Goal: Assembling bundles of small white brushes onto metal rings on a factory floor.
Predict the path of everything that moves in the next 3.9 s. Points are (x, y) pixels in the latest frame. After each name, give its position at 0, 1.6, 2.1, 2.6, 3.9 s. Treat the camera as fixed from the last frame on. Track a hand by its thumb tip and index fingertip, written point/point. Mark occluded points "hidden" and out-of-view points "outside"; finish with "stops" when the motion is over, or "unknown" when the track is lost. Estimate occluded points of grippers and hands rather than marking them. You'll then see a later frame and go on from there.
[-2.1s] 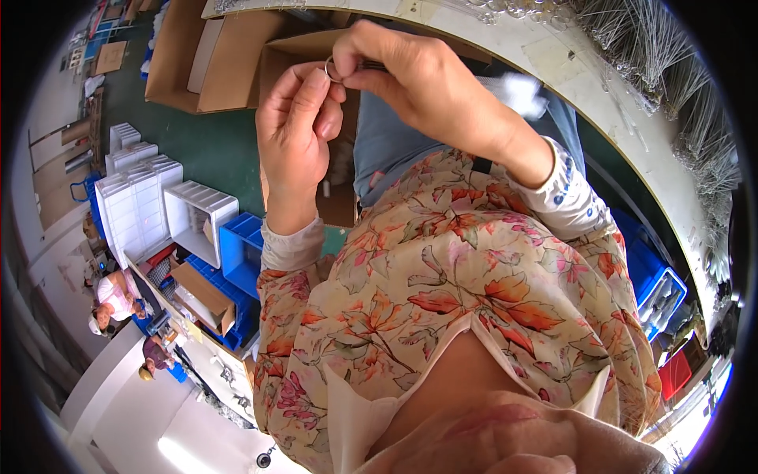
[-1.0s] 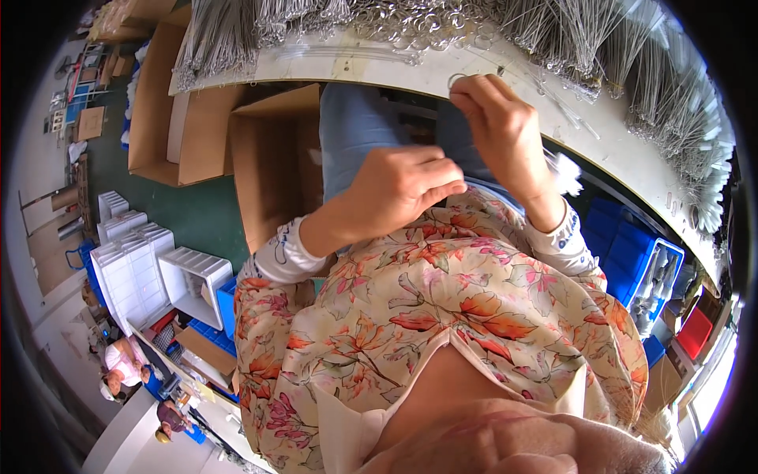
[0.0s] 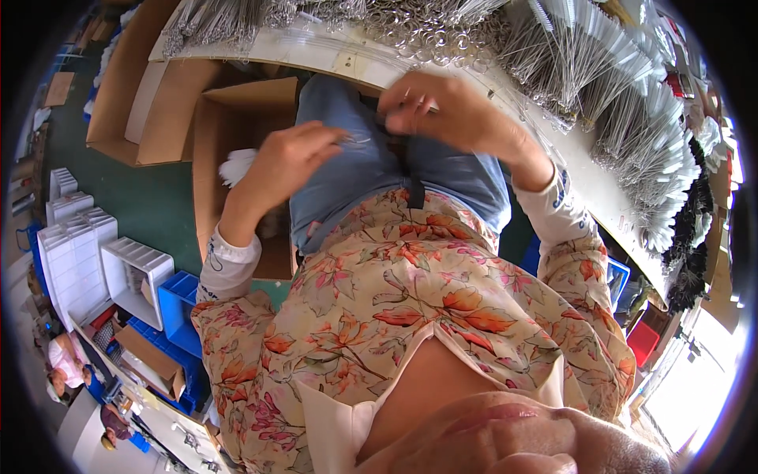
ring bundle of small white brushes: hidden hidden (247, 126) (319, 123) (262, 138)
left hand: (341, 156)/(349, 136) (313, 145)/(331, 134) (284, 127)/(313, 116) (335, 156)/(350, 137) (273, 156)/(277, 145)

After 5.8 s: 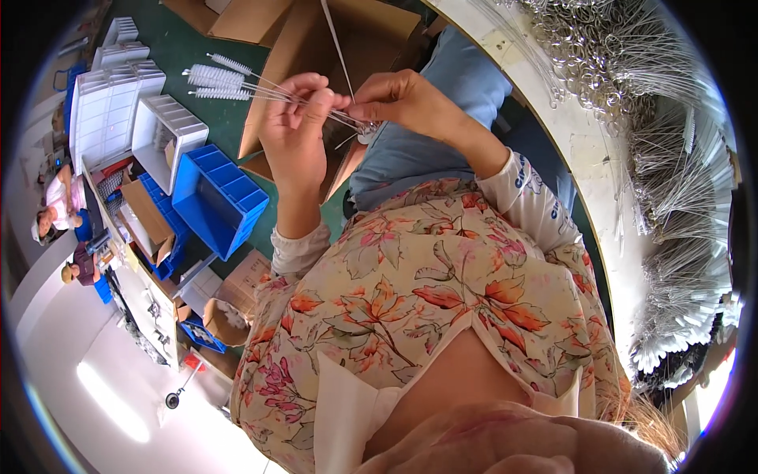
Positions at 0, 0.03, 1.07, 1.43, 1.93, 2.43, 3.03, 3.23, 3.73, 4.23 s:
ring bundle of small white brushes: (284, 97) (285, 97) (391, 135) (286, 102) (300, 81) (313, 75) (311, 73) (272, 99) (312, 77) (382, 110)
left hand: (323, 89)/(322, 78) (329, 92)/(326, 81) (317, 76)/(316, 67) (309, 96)/(306, 95) (323, 111)/(332, 96) (332, 129)/(349, 108) (226, 82)/(233, 63) (194, 101)/(201, 94) (241, 76)/(239, 79) (358, 67)/(363, 54)
right hand: (357, 114)/(351, 111) (357, 112)/(351, 110) (341, 72)/(331, 68) (346, 84)/(340, 77) (342, 88)/(351, 89) (329, 89)/(315, 87) (324, 60)/(327, 73) (400, 99)/(395, 86) (603, 143)/(607, 145) (631, 161)/(630, 145)

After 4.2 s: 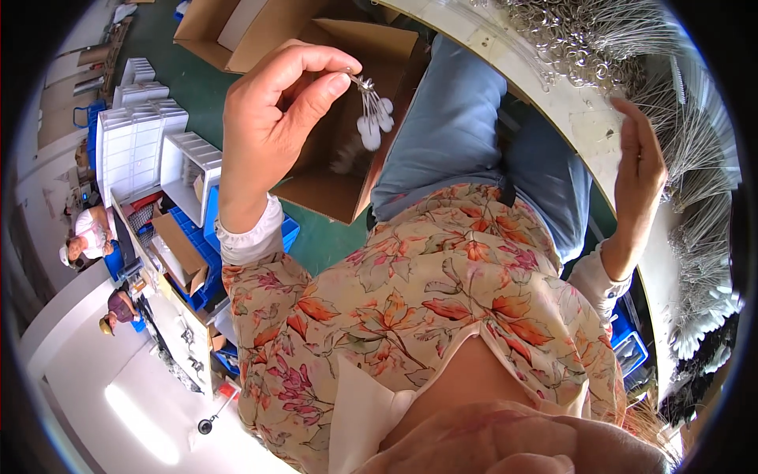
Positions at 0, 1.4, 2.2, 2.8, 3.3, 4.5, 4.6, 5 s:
ring bundle of small white brushes: (372, 109) (395, 86) (411, 101) (419, 101) (393, 73) (604, 214) (601, 206) (587, 172)
left hand: (345, 76)/(348, 65) (363, 53)/(367, 41) (386, 54)/(388, 39) (406, 82)/(400, 65) (340, 54)/(358, 49) (519, 166)/(519, 161) (541, 172)/(545, 169) (555, 90)/(566, 71)
right hand: (625, 120)/(620, 105) (423, 71)/(403, 46) (421, 87)/(413, 69) (431, 46)/(412, 54) (393, 84)/(394, 71) (555, 125)/(557, 116) (608, 123)/(605, 123) (660, 175)/(634, 181)

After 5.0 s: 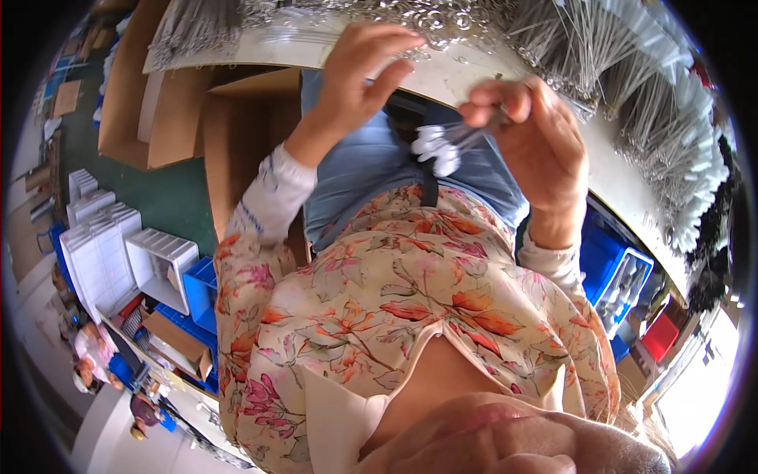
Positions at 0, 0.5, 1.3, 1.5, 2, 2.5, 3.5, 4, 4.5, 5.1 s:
ring bundle of small white brushes: (459, 135) (334, 96) (257, 206) (282, 212) hidden hidden hidden hidden hidden hidden
ring bundle of small white brushes: hidden hidden hidden hidden hidden hidden hidden outside (234, 70) (250, 88)
left hand: (414, 67)/(415, 41) (335, 112)/(339, 78) (280, 189)/(284, 180) (299, 208)/(298, 199) (154, 88)/(155, 78) outside unknown
right hand: (551, 93)/(518, 117) (374, 80)/(350, 80) (340, 121)/(330, 131) (347, 123)/(338, 131) (360, 100)/(347, 108) (383, 71)/(368, 79) outside unknown

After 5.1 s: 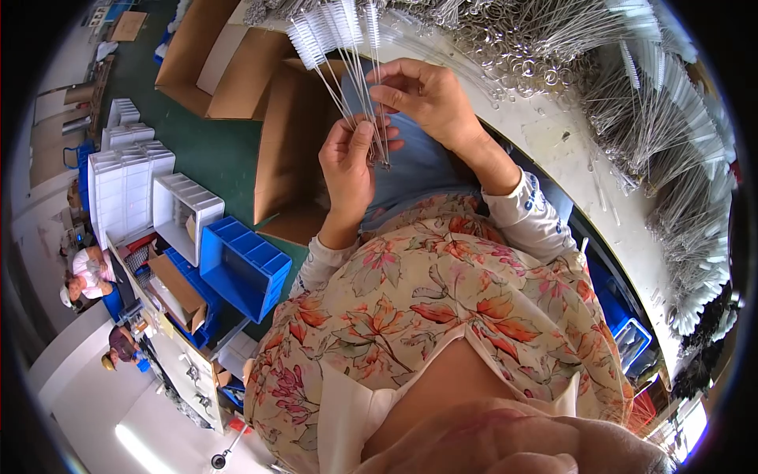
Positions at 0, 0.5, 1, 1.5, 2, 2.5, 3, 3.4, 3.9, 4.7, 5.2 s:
ring bundle of small white brushes: (353, 76) (334, 92) (331, 95) (356, 114) (284, 135) (254, 163) (270, 129) (340, 146) (340, 154) (356, 129) (373, 149)
single thin wire brush: hidden hidden hidden hidden hidden hidden hidden (365, 85) (384, 102) (414, 115) (421, 117)
left hand: (363, 122)/(373, 119) (367, 135)/(363, 130) (367, 135)/(364, 131) (366, 144)/(398, 150) (224, 151)/(231, 150) (197, 165)/(198, 165) (208, 134)/(214, 133) (281, 140)/(293, 139) (330, 130)/(328, 122) (322, 118)/(331, 111) (346, 113)/(350, 103)
right hand: (377, 89)/(376, 82) (361, 107)/(362, 97) (372, 98)/(366, 93) (372, 109)/(368, 103) (477, 143)/(471, 131) (569, 126)/(563, 120) (676, 134)/(664, 121) (351, 123)/(338, 114) (354, 141)/(350, 132) (368, 137)/(362, 132) (372, 140)/(365, 128)

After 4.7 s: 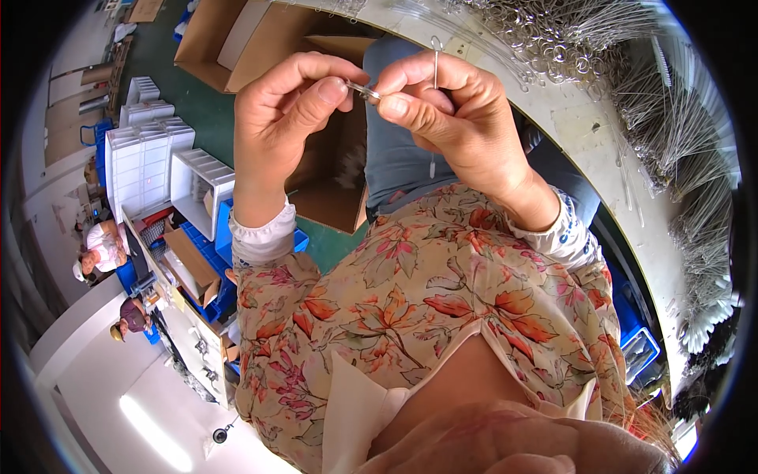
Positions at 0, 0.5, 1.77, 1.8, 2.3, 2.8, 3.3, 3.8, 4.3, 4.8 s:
ring bundle of small white brushes: (371, 98) (390, 120) (398, 94) (397, 96) (410, 91) (420, 95) (426, 104) (430, 99) (421, 94) (428, 93)
single thin wire brush: (435, 85) (443, 88) hidden hidden hidden hidden (472, 71) (467, 131) (456, 144) hidden
left hand: (335, 86)/(345, 80) (361, 81)/(366, 71) (353, 58)/(364, 51) (353, 56)/(363, 50) (378, 50)/(381, 37) (376, 51)/(383, 37) (387, 57)/(394, 45) (405, 85)/(406, 49) (408, 90)/(404, 54) (397, 81)/(383, 48)
right hand: (384, 106)/(377, 101) (388, 110)/(382, 97) (415, 76)/(405, 44) (410, 80)/(403, 57) (416, 83)/(409, 65) (428, 77)/(422, 62) (423, 96)/(435, 67) (440, 95)/(434, 76) (446, 110)/(430, 88) (441, 79)/(440, 49)

